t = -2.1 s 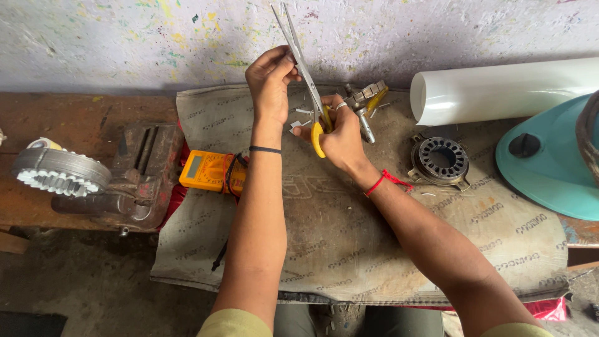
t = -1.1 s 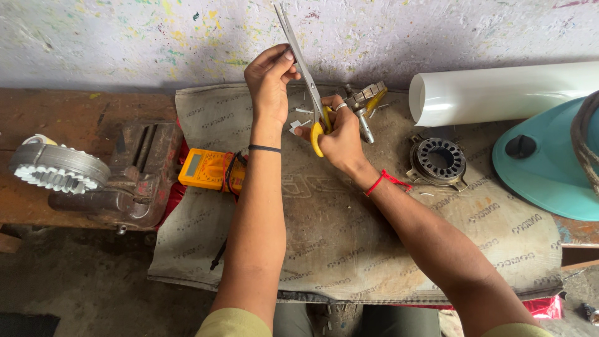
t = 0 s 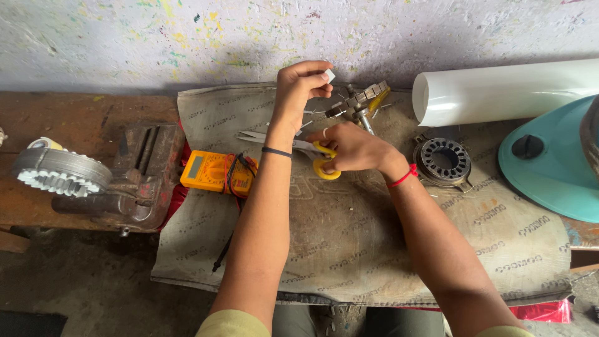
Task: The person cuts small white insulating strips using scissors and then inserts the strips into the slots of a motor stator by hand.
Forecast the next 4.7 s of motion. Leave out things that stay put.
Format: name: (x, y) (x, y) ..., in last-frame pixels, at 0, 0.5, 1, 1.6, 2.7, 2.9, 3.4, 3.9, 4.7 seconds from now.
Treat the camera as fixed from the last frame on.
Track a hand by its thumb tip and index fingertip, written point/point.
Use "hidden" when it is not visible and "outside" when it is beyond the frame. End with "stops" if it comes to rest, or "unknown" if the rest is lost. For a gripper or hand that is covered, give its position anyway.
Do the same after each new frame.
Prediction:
slotted metal stator with shaft: (358, 101) (358, 101) (359, 97) (347, 82) (350, 78) (350, 78) (350, 78) (349, 78) (333, 76)
small white insulating strip: (329, 75) (339, 80) (395, 65) (382, 73) (359, 72) (359, 72) (359, 73) (352, 76) hidden
left hand: (325, 76)/(331, 66) (333, 77)/(339, 75) (363, 103)/(366, 83) (338, 74)/(336, 58) (344, 75)/(338, 57) (344, 75)/(339, 57) (342, 78)/(343, 57) (343, 78)/(345, 58) (313, 67)/(313, 50)
right hand: (327, 169)/(310, 142) (341, 95)/(339, 79) (397, 67)/(401, 61) (383, 77)/(385, 68) (352, 79)/(359, 84) (353, 80)/(359, 83) (354, 77)/(360, 83) (350, 79)/(360, 79) (359, 87)/(368, 54)

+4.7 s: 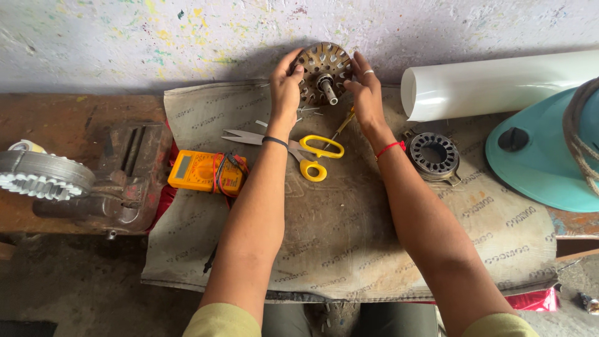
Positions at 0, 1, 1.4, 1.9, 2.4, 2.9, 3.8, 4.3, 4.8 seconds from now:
left hand: (303, 66)/(303, 49) (315, 67)/(306, 46) (310, 65)/(303, 49) (310, 70)/(304, 48) (307, 69)/(302, 48) (310, 69)/(306, 52) (318, 72)/(312, 52) (320, 73)/(314, 56) (313, 74)/(311, 54)
right hand: (349, 85)/(358, 53) (349, 85)/(352, 52) (348, 87)/(351, 53) (348, 88)/(349, 55) (350, 88)/(351, 55) (352, 87)/(353, 56) (357, 71)/(352, 59) stops

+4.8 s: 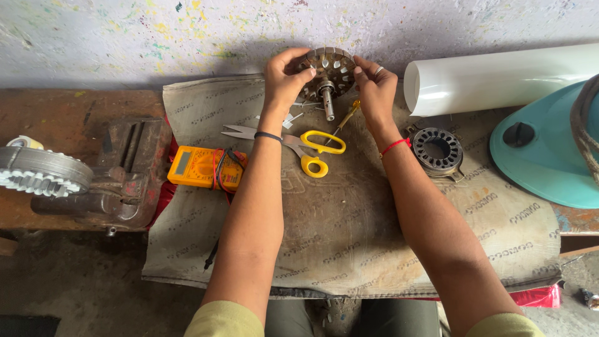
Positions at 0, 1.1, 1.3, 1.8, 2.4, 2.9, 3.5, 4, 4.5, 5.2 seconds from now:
slotted metal stator with shaft: (324, 75) (325, 74) (325, 72) (326, 73) (325, 73) (326, 72) (327, 73) (330, 69) (333, 71) (335, 70)
right hand: (356, 69)/(355, 58) (358, 69)/(356, 60) (358, 70)/(357, 60) (359, 71)/(358, 61) (359, 70)/(357, 61) (359, 69)/(356, 60) (359, 70)/(356, 61) (363, 70)/(362, 62) (366, 73)/(365, 64) (367, 73)/(366, 65)

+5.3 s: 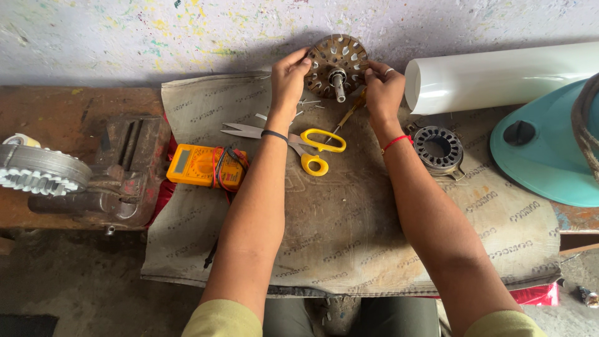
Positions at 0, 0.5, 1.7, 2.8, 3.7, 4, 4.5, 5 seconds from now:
yellow-handled scissors: (288, 138) (288, 138) (288, 138) (285, 137) (285, 130) (285, 95) (295, 79) (299, 76)
slotted metal stator with shaft: (336, 66) (336, 69) (346, 90) stops
small white insulating strip: (262, 116) (262, 116) hidden (286, 77) (242, 36) (244, 35) (268, 33) (279, 43)
left hand: (308, 60)/(311, 48) (313, 61)/(315, 48) (290, 126)/(288, 112) (284, 81)/(292, 68) (246, 39)/(242, 30) (250, 35)/(242, 22) (265, 41)/(264, 29) (276, 46)/(276, 38)
right hand: (369, 70)/(367, 62) (364, 75)/(364, 66) (381, 65)/(378, 51) (310, 147)/(299, 133) (308, 136)/(299, 114) (301, 125)/(292, 111) (283, 124)/(301, 96) (286, 123)/(305, 96)

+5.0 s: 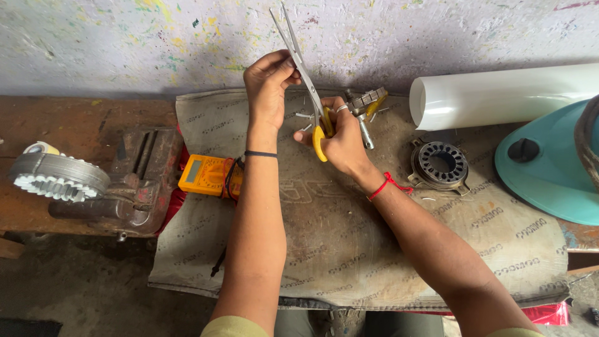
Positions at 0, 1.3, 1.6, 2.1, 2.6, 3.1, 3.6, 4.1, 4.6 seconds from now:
yellow-handled scissors: (312, 91) (312, 92) (313, 91) (313, 92) (313, 93) (326, 89) (313, 93) stops
left hand: (291, 62)/(291, 54) (292, 58)/(293, 52) (294, 59)/(294, 53) (292, 58)/(292, 54) (292, 58)/(292, 53) (283, 58)/(284, 47) (285, 56)/(287, 51) (281, 52)/(284, 49) (288, 57)/(290, 53)
right hand: (299, 136)/(318, 110) (316, 134)/(317, 112) (310, 134)/(320, 113) (302, 136)/(321, 118) (319, 135)/(322, 117) (318, 116)/(318, 111) (299, 132)/(315, 118) (295, 136)/(321, 115) (295, 137)/(321, 115)

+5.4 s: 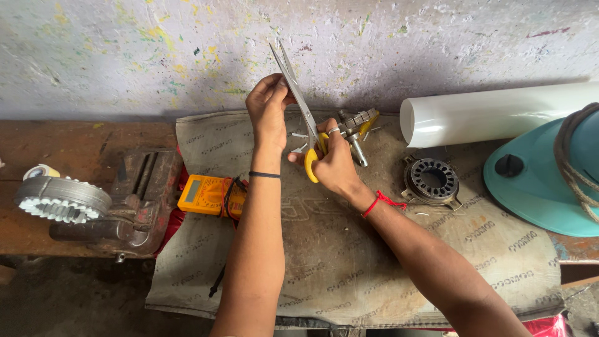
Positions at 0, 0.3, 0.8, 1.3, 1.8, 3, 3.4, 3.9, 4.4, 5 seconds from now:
yellow-handled scissors: (306, 114) (305, 114) (320, 109) (308, 116) (303, 116) (304, 113) (303, 112) (295, 151) (297, 159) (298, 156)
small white insulating strip: (285, 81) (285, 81) (278, 76) (282, 75) (282, 76) (286, 78) (285, 77) (273, 76) (317, 99) (334, 103)
left hand: (285, 80)/(286, 77) (284, 80)/(286, 76) (277, 80)/(274, 71) (277, 80)/(276, 76) (277, 80)/(277, 73) (282, 80)/(281, 75) (280, 79)/(279, 74) (275, 80)/(270, 71) (319, 97)/(318, 94) (329, 101)/(335, 97)
right hand: (295, 155)/(317, 137) (294, 154)/(316, 138) (304, 140)/(317, 129) (295, 149)/(309, 138) (285, 157)/(309, 134) (288, 154)/(316, 136) (295, 152)/(316, 137) (302, 179)/(305, 153) (314, 182)/(305, 162) (333, 120)/(339, 101)

